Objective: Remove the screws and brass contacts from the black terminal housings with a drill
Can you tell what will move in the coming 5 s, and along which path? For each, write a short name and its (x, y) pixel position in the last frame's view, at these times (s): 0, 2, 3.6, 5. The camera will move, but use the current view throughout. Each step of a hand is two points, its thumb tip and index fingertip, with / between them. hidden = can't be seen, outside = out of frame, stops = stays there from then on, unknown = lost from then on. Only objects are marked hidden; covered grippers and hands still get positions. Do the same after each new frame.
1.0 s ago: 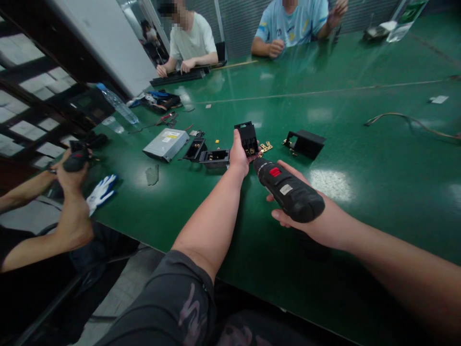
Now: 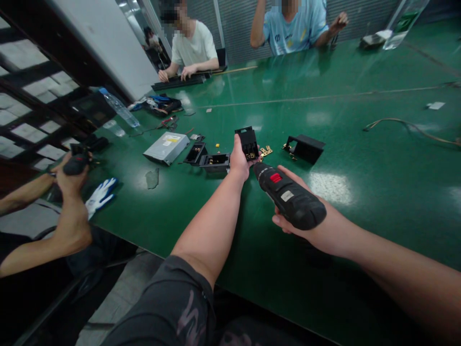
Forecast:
black cordless drill: (292, 198) (341, 206) hidden (329, 194)
black terminal housing: hidden (255, 142) (271, 139) (271, 139)
black terminal housing: (218, 163) (218, 163) (218, 163) (223, 155)
right hand: (270, 218)/(278, 166) (330, 207)/(310, 196) unknown

